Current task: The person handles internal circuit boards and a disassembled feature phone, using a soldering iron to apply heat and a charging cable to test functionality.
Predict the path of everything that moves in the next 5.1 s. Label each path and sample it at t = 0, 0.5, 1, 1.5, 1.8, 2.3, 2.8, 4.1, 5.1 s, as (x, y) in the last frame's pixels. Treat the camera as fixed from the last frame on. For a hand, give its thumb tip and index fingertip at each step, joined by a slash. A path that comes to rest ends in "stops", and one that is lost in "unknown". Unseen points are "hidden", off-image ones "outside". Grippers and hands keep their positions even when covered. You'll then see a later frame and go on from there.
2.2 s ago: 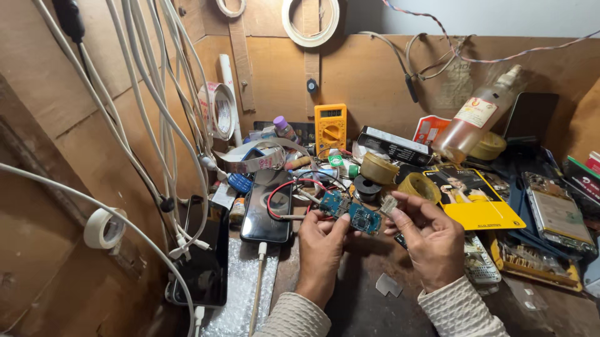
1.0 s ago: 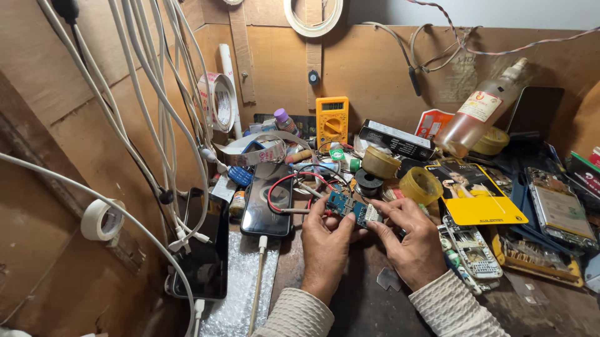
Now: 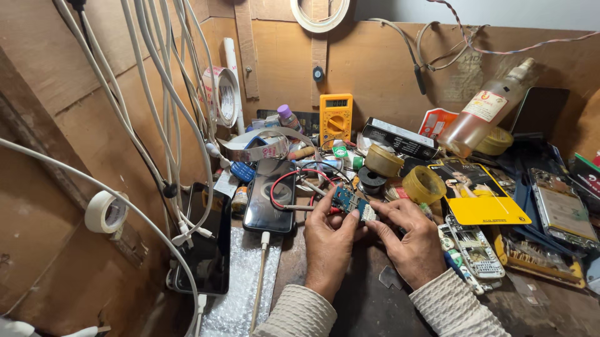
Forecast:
blue phone circuit board with screen: (352, 204) (352, 205) (353, 205) (353, 206) (353, 206) (353, 205) (353, 207) (356, 210) (381, 210)
small metal shield cover: (368, 214) (368, 215) (369, 216) (369, 217) (368, 218) (368, 217) (368, 222) (367, 215) (380, 221)
left hand: (356, 213)/(342, 186) (356, 213)/(343, 187) (358, 214)/(345, 186) (357, 215)/(346, 188) (357, 215)/(345, 188) (357, 216)/(346, 188) (362, 218)/(350, 195) (363, 216)/(356, 212) (368, 213)/(370, 210)
right hand: (371, 225)/(372, 204) (370, 227)/(372, 205) (370, 228)/(374, 207) (371, 229)/(374, 209) (371, 229)/(374, 209) (370, 229)/(374, 210) (371, 229)/(370, 210) (373, 223)/(371, 212) (394, 212)/(388, 211)

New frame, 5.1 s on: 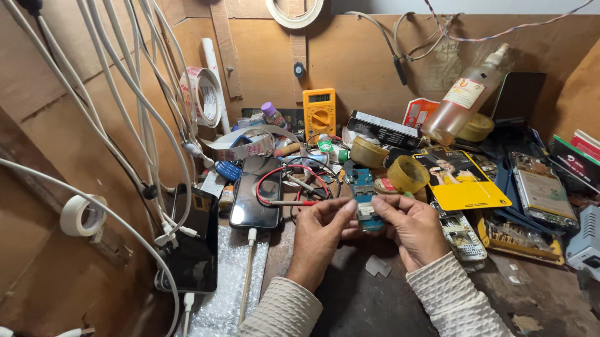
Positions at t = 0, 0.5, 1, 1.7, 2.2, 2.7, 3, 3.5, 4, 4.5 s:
left hand: (352, 204)/(355, 201) (356, 211)/(355, 210) (343, 203)/(355, 207) (356, 211)/(354, 211) (353, 206)/(358, 212) (355, 209)/(355, 216) (345, 201)/(359, 206) (351, 212)/(354, 210) (356, 212)/(357, 210) (356, 204)/(354, 189)
right hand: (379, 202)/(374, 201) (373, 207)/(369, 209) (373, 204)/(370, 205) (373, 208)/(368, 207) (375, 208)/(372, 206) (369, 212)/(367, 210) (375, 205)/(370, 205) (373, 209)/(366, 207) (377, 207)/(370, 207) (364, 209)/(366, 203)

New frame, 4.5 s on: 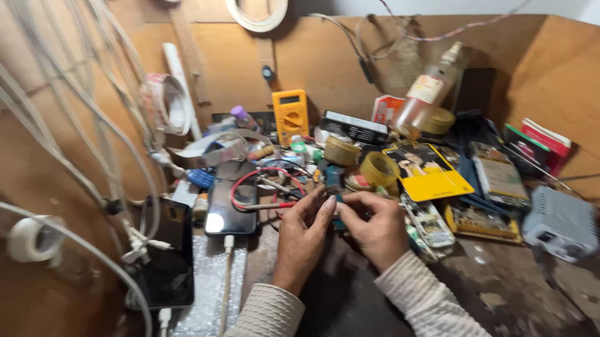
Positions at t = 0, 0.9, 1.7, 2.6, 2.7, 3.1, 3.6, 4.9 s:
blue phone circuit board with screen: (335, 195) (335, 210) (321, 205) (337, 203) (340, 204) (361, 209) (360, 215) (361, 215)
white phone housing frame: (428, 226) (425, 218) (362, 232) (351, 233) (349, 233) (344, 234) (343, 234) (337, 224)
left hand: (332, 202)/(330, 187) (328, 206)/(331, 205) (320, 207)/(314, 193) (329, 211)/(329, 194) (332, 211)/(330, 195) (323, 212)/(322, 203) (350, 248)/(329, 208) (312, 202)/(326, 199)
right hand: (340, 206)/(341, 200) (420, 227)/(445, 217) (359, 246)/(377, 218) (339, 232)/(352, 203) (341, 232)/(353, 203) (359, 234)/(377, 210) (358, 241)/(375, 215) (365, 239)/(380, 214)

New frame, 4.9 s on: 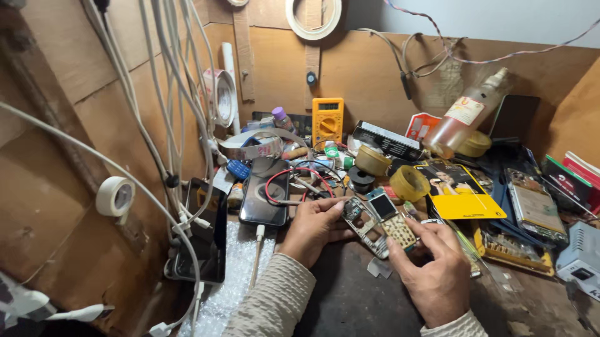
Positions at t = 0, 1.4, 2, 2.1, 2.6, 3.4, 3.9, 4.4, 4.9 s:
blue phone circuit board with screen: (390, 219) (368, 229) (365, 228) (364, 228) (363, 222) (373, 219) (366, 224) (356, 225) (349, 215)
white phone housing frame: (365, 226) (365, 235) (363, 232) (361, 231) (362, 226) (372, 222) (372, 222) (384, 217) (381, 231)
left hand: (342, 202)/(355, 201) (340, 203)/(351, 203) (357, 216)/(351, 202) (358, 216)/(351, 202) (354, 212)/(347, 195) (358, 209)/(349, 193) (357, 205)/(358, 198) (347, 210)/(341, 191) (340, 195)/(335, 185)
right hand: (391, 243)/(409, 221) (371, 250)/(381, 228) (367, 248)/(378, 227) (365, 248)/(376, 228) (396, 229)/(393, 220) (390, 234)/(393, 215) (369, 244)/(377, 219) (391, 229)/(403, 210) (375, 240)/(391, 216)

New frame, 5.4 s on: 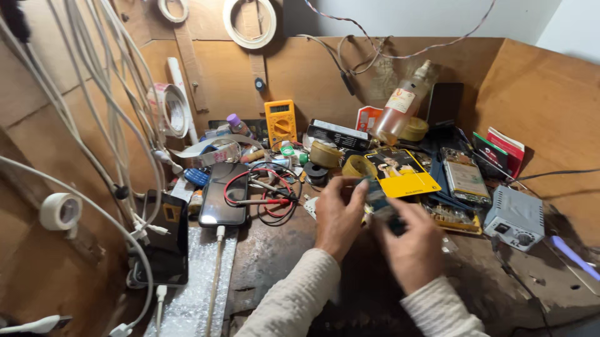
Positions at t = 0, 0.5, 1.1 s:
blue phone circuit board with screen: (380, 201) (430, 197) (442, 197)
phone front cover with keypad: (399, 221) (400, 220) (395, 207)
left hand: (363, 185)/(357, 182) (401, 230)/(377, 187) (393, 189)/(382, 186)
right hand: (377, 216)/(390, 197) (422, 211)/(436, 203) (431, 212)/(446, 204)

